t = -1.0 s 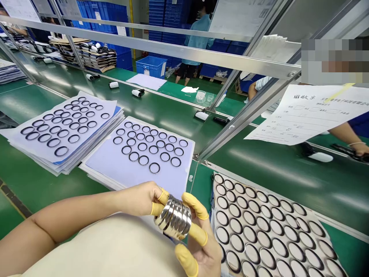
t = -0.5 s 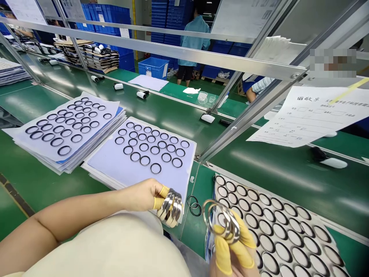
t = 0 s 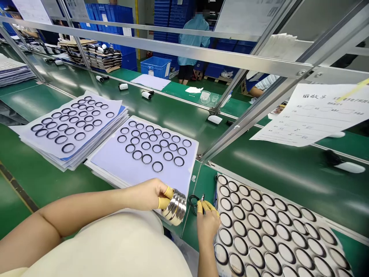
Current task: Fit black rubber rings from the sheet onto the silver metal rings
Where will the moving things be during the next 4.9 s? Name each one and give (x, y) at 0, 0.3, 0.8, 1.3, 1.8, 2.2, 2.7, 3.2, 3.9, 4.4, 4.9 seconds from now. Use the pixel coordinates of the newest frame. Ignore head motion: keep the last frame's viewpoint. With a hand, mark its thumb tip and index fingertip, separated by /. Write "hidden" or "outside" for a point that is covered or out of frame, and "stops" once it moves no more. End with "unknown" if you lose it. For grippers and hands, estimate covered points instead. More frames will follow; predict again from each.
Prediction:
stack of silver metal rings: (175, 208) (178, 211) (183, 214) (189, 221) (191, 221) (191, 222) (189, 221) (185, 224) (181, 225) (184, 219) (183, 220)
small bunch of silver metal rings: (203, 204) (194, 210) hidden hidden hidden hidden hidden hidden hidden hidden hidden
left hand: (179, 209)/(179, 216) (177, 205)/(185, 218) (175, 208)/(173, 223) (191, 223)/(180, 229) (191, 220)/(182, 226) (184, 221)/(181, 226) (185, 221)/(179, 226) (178, 224)/(176, 226) (185, 225)/(175, 227) (172, 213)/(170, 228) (173, 213)/(170, 226)
right hand: (201, 201)/(199, 203) (191, 222)/(186, 221) (174, 242)/(166, 232) (183, 250)/(178, 256) (188, 239)/(185, 255) (186, 236)/(187, 257) (189, 238)/(187, 256) (180, 236)/(182, 249) (176, 241)/(181, 258) (181, 238)/(175, 251) (179, 234)/(177, 247)

